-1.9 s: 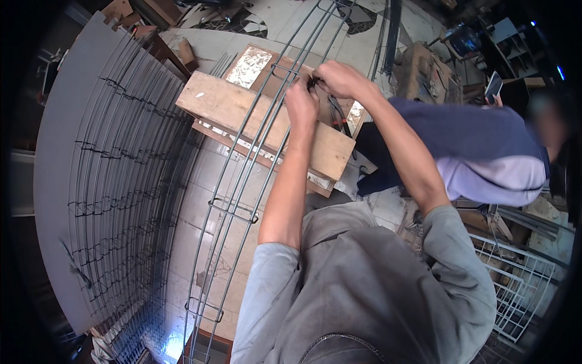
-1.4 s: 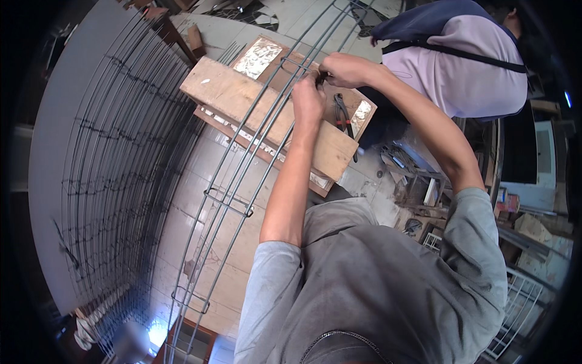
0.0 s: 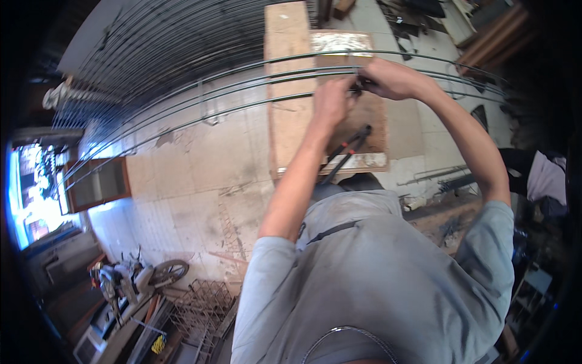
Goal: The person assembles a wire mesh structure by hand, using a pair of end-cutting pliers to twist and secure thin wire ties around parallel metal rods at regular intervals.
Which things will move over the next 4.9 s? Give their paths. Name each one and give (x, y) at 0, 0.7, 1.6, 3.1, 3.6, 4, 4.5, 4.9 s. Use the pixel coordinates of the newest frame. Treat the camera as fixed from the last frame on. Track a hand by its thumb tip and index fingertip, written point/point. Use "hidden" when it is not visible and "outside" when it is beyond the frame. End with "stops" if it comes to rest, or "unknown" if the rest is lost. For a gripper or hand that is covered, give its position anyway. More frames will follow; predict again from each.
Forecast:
left hand: (358, 95)/(355, 82) (355, 91)/(348, 90) (357, 89)/(348, 92) (354, 89)/(344, 90) (354, 88)/(344, 88) (357, 88)/(347, 87) (356, 93)/(357, 87) (360, 89)/(356, 88)
right hand: (368, 86)/(368, 83) (350, 51)/(351, 39) (363, 61)/(358, 48) (355, 104)/(357, 93) (357, 110)/(356, 94) (369, 88)/(370, 87) (349, 60)/(338, 48) (366, 59)/(352, 47)

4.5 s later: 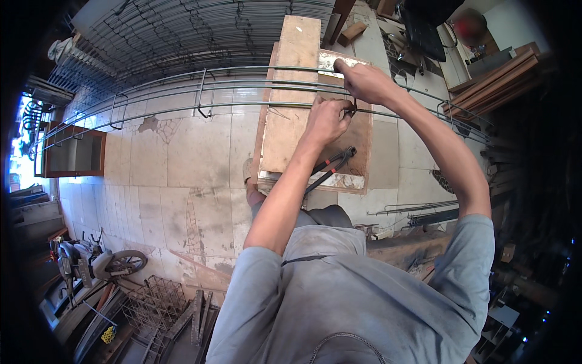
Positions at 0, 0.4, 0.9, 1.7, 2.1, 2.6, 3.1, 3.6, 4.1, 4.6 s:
left hand: (350, 115)/(352, 110) (355, 112)/(351, 111) (351, 117)/(346, 105) (353, 99)/(345, 107) (351, 99)/(343, 106) (346, 99)/(341, 107) (354, 99)/(348, 102) (371, 109)/(369, 105) (339, 115)/(342, 109) (341, 117)/(350, 109)
right hand: (350, 83)/(343, 70) (366, 86)/(356, 72) (341, 104)/(321, 94) (355, 114)/(357, 106) (359, 110)/(361, 106) (355, 110)/(357, 106) (360, 117)/(362, 108) (340, 121)/(354, 110) (351, 165)/(354, 154) (338, 192)/(340, 179)

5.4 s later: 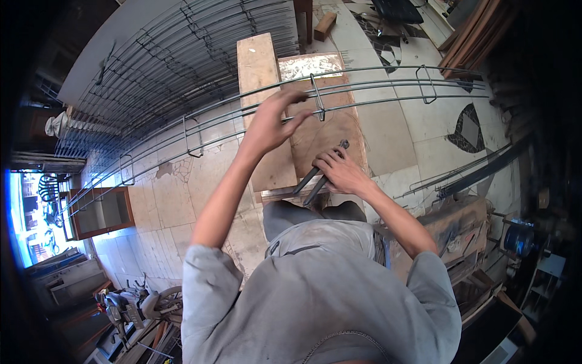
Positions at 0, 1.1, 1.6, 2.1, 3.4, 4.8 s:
end-cutting pliers with black and orange handles: (324, 167) (341, 87) (334, 86) (326, 86) (342, 93) (367, 94)
left hand: (305, 112)/(304, 100) (310, 115)/(315, 108) (326, 123)/(320, 112) (328, 121)/(319, 106) (370, 82)/(357, 77) (385, 102)/(370, 80)
right hand: (328, 179)/(316, 162) (352, 77)/(336, 52) (336, 74)/(325, 53) (322, 66)/(325, 50) (352, 83)/(314, 36) (386, 90)/(362, 62)

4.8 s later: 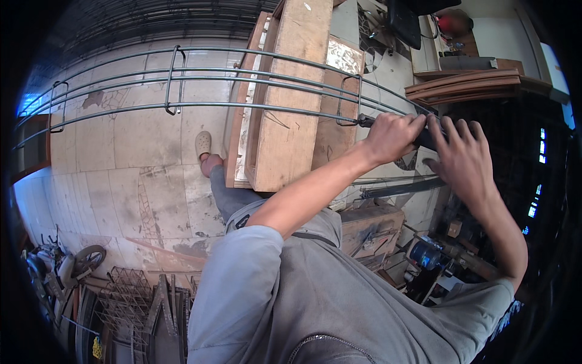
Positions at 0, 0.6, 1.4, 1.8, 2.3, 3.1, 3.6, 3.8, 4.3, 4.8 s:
end-cutting pliers with black and orange handles: (409, 133) (403, 136) (404, 139) (403, 140) (402, 139) (409, 143) (405, 140) (404, 139) (403, 146) (403, 154)
left hand: (414, 144)/(417, 123) (353, 130)/(349, 110) (351, 127)/(346, 119) (352, 126)/(347, 118) (351, 127)/(346, 119) (399, 166)/(420, 136) (407, 150)/(413, 131) (403, 157)/(416, 129) (408, 154)/(415, 144) (408, 189)/(421, 139)
right hand: (437, 151)/(435, 118) (435, 160)/(436, 144) (428, 161)/(425, 137) (426, 166)/(423, 149) (419, 161)/(421, 148) (421, 148)/(416, 150) (438, 164)/(437, 128) (431, 164)/(439, 135) (419, 185)/(430, 153) (425, 150)/(424, 169)

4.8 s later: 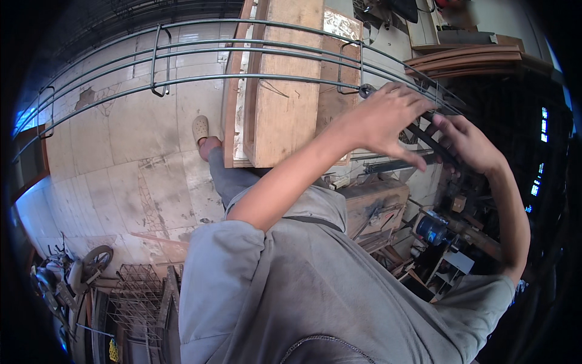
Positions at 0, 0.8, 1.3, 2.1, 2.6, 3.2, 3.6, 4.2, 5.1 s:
end-cutting pliers with black and orange handles: (412, 122) (410, 124) (402, 128) (335, 137) (327, 146) (326, 130) (323, 120) stops
thin wire tie: (360, 89) (361, 91) (359, 90) (348, 87) (348, 87) (348, 87) (348, 87) hidden hidden
thin wire tie: hidden hidden hidden hidden (304, 129) (339, 167) (360, 171) (444, 180) (452, 154)
left hand: (418, 160)/(429, 107) (406, 136)/(426, 116) (391, 137)/(404, 129) (319, 137)/(310, 137) (303, 120)/(305, 122) (345, 156)/(347, 155) (364, 177)/(361, 159) (442, 181)/(438, 179) (446, 156)/(454, 151)
right hand: (435, 118)/(434, 139) (439, 123)/(426, 146) (414, 153)/(416, 140) (327, 164)/(327, 156) (317, 171)/(320, 161) (311, 159)/(321, 146) (308, 153)/(318, 139) (444, 186)/(447, 180) (456, 153)/(453, 156)

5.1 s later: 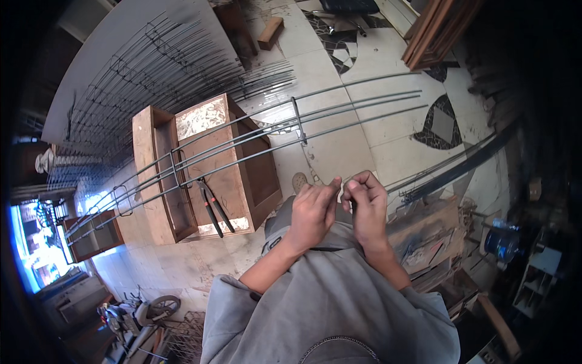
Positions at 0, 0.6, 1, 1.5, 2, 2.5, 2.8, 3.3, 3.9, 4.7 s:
end-cutting pliers with black and orange handles: (211, 202) (211, 202) (211, 202) (211, 202) (211, 202) (211, 202) (209, 203) (211, 200) (230, 187) (230, 190)
thin wire tie: (343, 185) (331, 164) (328, 160) (340, 161) (344, 160) (343, 170) (312, 178) (306, 177) (250, 201) (252, 187)
left hand: (334, 194)/(341, 180) (329, 169)/(329, 169) (328, 165)/(326, 163) (311, 147)/(303, 142) (314, 146)/(306, 140) (208, 186)/(202, 188) (202, 196)/(196, 198) (216, 218)/(206, 219) (244, 212)/(217, 198) (233, 220)/(211, 197)
right hand: (350, 181)/(350, 187) (319, 190)/(323, 172) (328, 165)/(328, 159) (346, 164)/(341, 163) (353, 163)/(348, 170) (344, 173)/(352, 185) (312, 182)/(322, 190) (307, 178)/(318, 187) (250, 204)/(260, 211) (251, 190)/(254, 200)

